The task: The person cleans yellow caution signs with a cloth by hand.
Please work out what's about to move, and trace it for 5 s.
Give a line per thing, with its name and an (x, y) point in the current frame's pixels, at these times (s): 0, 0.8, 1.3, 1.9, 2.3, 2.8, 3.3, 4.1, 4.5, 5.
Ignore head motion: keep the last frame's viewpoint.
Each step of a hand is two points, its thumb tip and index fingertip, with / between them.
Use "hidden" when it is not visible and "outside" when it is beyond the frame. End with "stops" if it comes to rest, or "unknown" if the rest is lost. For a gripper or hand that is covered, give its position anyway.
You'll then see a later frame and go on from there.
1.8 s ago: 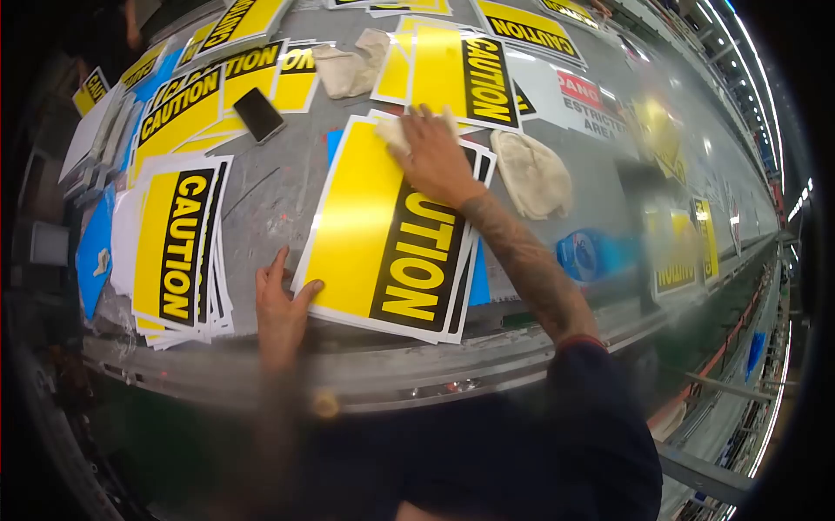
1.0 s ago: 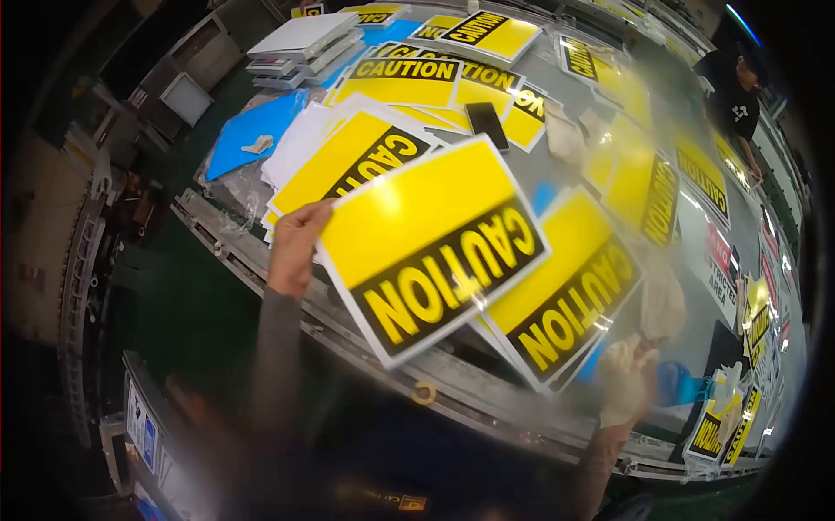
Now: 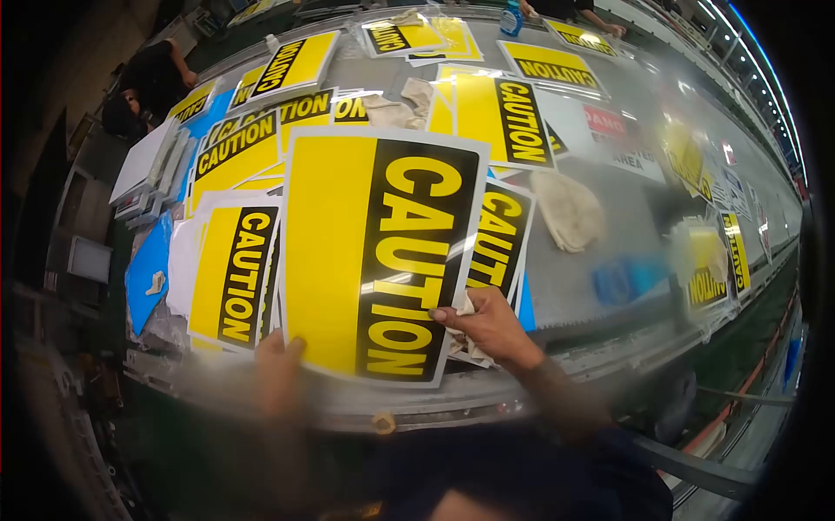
yellow caution sign: (378, 254) (392, 241) (239, 268) (231, 280) stops
yellow caution sign: (493, 247) (493, 247) (493, 247) (493, 247) (448, 250) (453, 241) (454, 255) stops
crumpled off-white cloth: (467, 332) (489, 324) (542, 282) (579, 263) (491, 192) (421, 270) (421, 267) (430, 271) (432, 266) (425, 269)
left hand: (303, 336)/(300, 330) (313, 329)/(292, 317) (189, 323)/(184, 311) (361, 315)/(340, 283) (405, 312)/(375, 273) (400, 315)/(379, 271) (407, 327)/(359, 284) (337, 155)/(294, 142) (335, 146)/(313, 135) (374, 314)/(356, 296)
right hand: (431, 313)/(428, 314) (474, 284)/(467, 299) (526, 256)/(530, 269) (556, 241)/(555, 246) (479, 215)/(469, 193) (416, 307)/(393, 283) (424, 286)/(409, 259) (422, 294)/(406, 264) stops

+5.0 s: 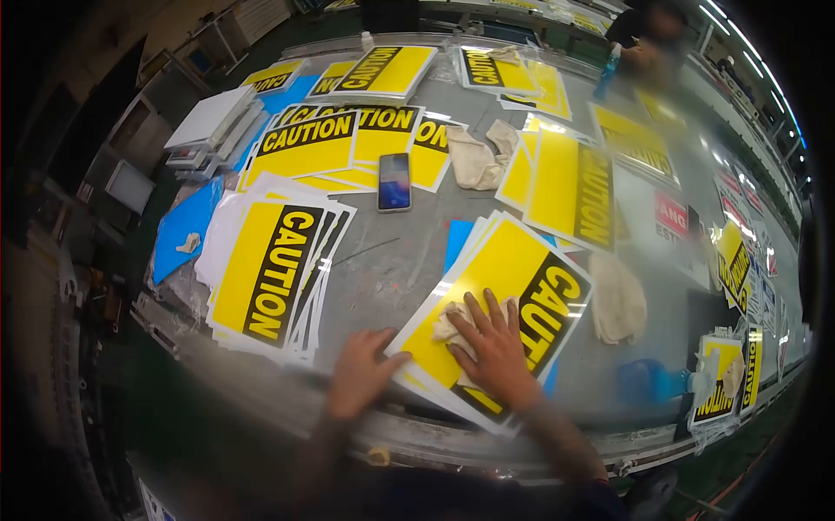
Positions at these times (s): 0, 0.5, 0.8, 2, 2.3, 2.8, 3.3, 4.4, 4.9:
crumpled off-white cloth: (467, 326) (463, 325) (462, 325) (478, 316) (495, 318) (489, 318) (496, 316) (516, 243) (502, 254)
left hand: (404, 354)/(391, 330) (403, 366)/(397, 332) (400, 366)/(397, 332) (396, 344)/(397, 326) (393, 340)/(397, 317) (398, 336)/(393, 313) (403, 344)/(403, 338) (399, 341)/(395, 341) (393, 341)/(389, 341)
right hand: (454, 348)/(452, 315) (455, 345)/(451, 312) (455, 345)/(451, 313) (480, 331)/(473, 309) (495, 317)/(494, 295) (488, 320)/(485, 300) (496, 316)/(491, 293) (502, 263)/(501, 233) (486, 278)/(488, 248)

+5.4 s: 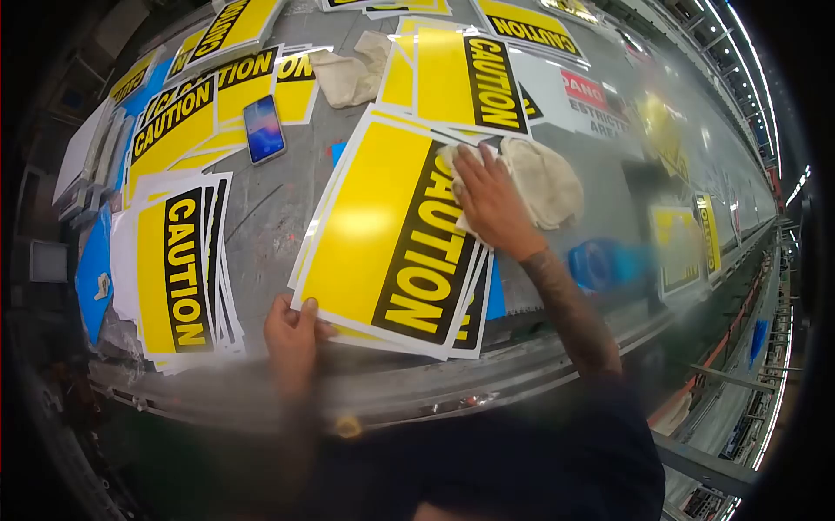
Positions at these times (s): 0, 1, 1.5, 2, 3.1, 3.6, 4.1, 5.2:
yellow caution sign: (391, 231) (375, 221) (375, 220) (377, 220) (377, 221) (377, 232) (368, 221) (193, 273)
crumpled off-white cloth: (459, 169) (398, 271) (440, 178) (445, 168) (372, 309) (379, 144) (322, 351) (434, 220)
left hand: (310, 300)/(307, 301) (337, 303)/(331, 297) (338, 308)/(329, 302) (338, 310)/(330, 305) (317, 300)/(334, 293) (322, 301)/(334, 288) (271, 303)/(306, 283) (321, 291)/(292, 274)
right hand: (458, 189)/(458, 155) (399, 281)/(390, 252) (430, 185)/(448, 150) (429, 185)/(444, 165) (372, 314)/(346, 282) (380, 155)/(371, 120) (331, 348)/(299, 339) (424, 249)/(419, 197)

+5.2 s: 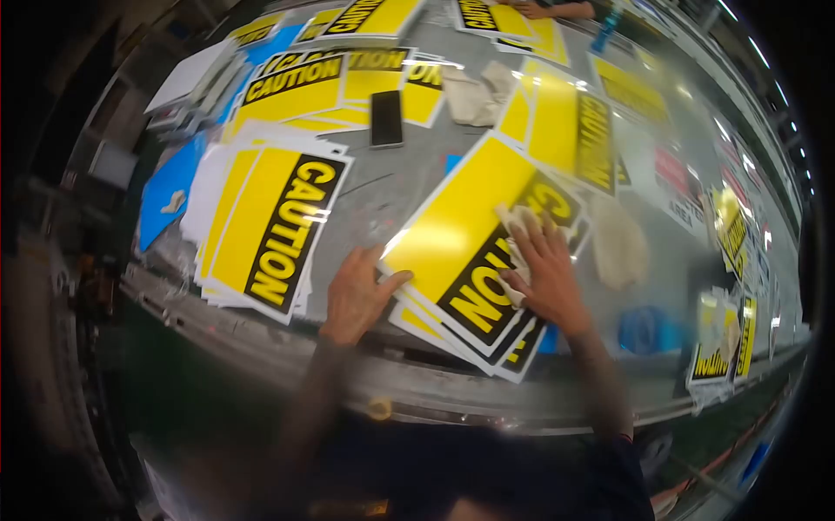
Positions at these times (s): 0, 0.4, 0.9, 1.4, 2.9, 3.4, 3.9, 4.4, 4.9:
yellow caution sign: (480, 237) (487, 226) (487, 236) (491, 235) (489, 242) (493, 237) (495, 235) (487, 233) (486, 221)
crumpled off-white cloth: (522, 247) (442, 298) (521, 220) (475, 280) (514, 266) (548, 256) (529, 287) (570, 209) (514, 206)
left hand: (406, 276)/(382, 254) (407, 261)/(400, 249) (407, 262)/(397, 248) (406, 260)/(395, 245) (409, 261)/(395, 247) stops
right hand: (506, 270)/(516, 223) (451, 309)/(441, 268) (514, 240)/(519, 200) (465, 302)/(484, 254) (516, 297)/(509, 269) (544, 277)/(546, 243) (526, 304)/(528, 279) (569, 229)/(569, 209) (498, 236)/(509, 193)

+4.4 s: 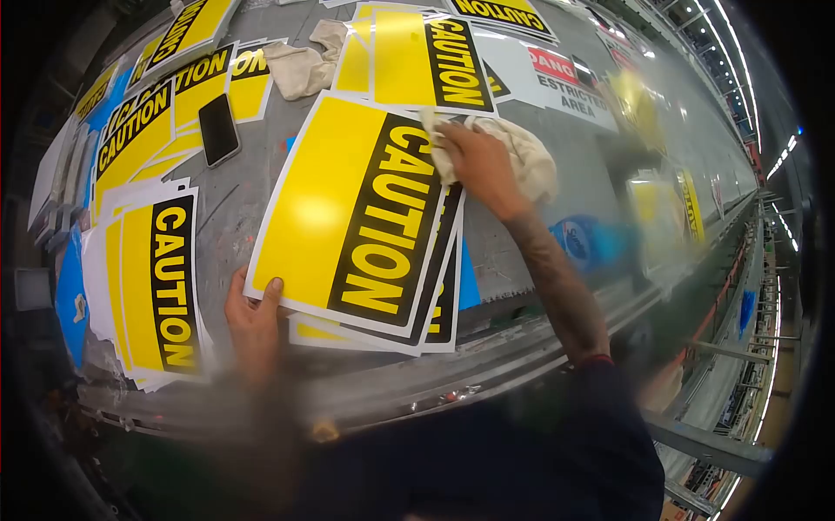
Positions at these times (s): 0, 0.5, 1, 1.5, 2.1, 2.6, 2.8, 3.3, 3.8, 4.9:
yellow caution sign: (350, 208) (346, 199) (350, 209) (347, 213) (353, 211) (359, 217) (365, 229) (395, 258) stops
crumpled off-white cloth: (441, 143) (373, 169) (355, 252) (295, 258) (303, 257) (309, 242) (326, 243) (365, 277) (340, 255) (343, 260)
left hand: (279, 278)/(266, 264) (279, 275)/(268, 263) (276, 274)/(269, 259) (278, 278)/(271, 259) (292, 281)/(276, 257) (292, 285)/(280, 264) (290, 294)/(276, 263) (309, 305)/(281, 266) (311, 313)/(314, 291) (309, 310)/(313, 291)
right hand: (446, 165)/(440, 144) (363, 206)/(358, 154) (359, 263)/(327, 239) (305, 274)/(270, 252) (306, 280)/(273, 254) (306, 259)/(274, 238) (322, 268)/(291, 240) (338, 286)/(321, 261) (308, 253)/(309, 244) (304, 255)/(307, 251)

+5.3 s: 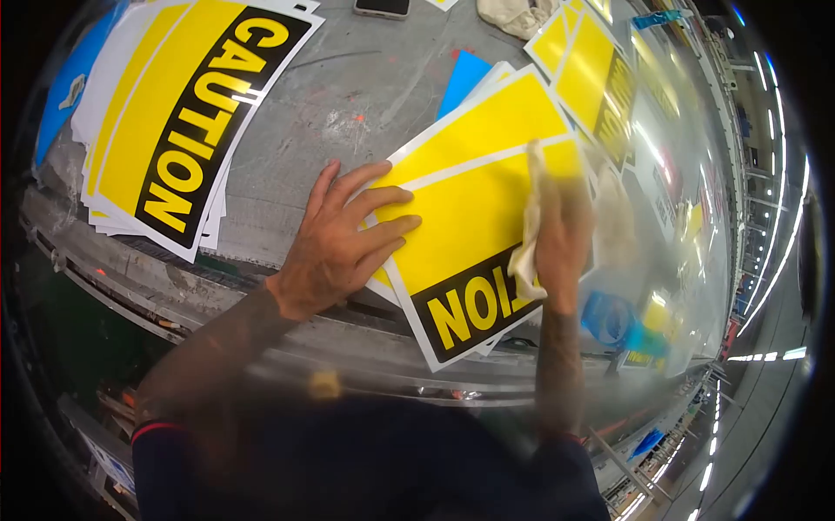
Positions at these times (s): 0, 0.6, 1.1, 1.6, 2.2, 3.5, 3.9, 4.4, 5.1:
crumpled off-white cloth: (532, 228) (489, 247) (489, 247) (489, 247) (489, 247) (490, 185) (494, 174) (487, 144) (500, 166)
blue spray bottle: (620, 326) (626, 329) (511, 252) (626, 318) stops
left hand: (390, 245)/(407, 222) (375, 220)/(385, 189) (374, 235)/(387, 202) (378, 227)/(381, 184) (388, 220)/(399, 190) (387, 224)/(387, 194) stops
right hand: (543, 181)/(539, 188) (649, 350)/(673, 339) (490, 283)/(513, 236) (655, 313)/(662, 298) (529, 315)/(559, 290) (459, 221)/(440, 177) (462, 201)/(471, 179) (412, 175)/(429, 169) (450, 177)/(469, 165)

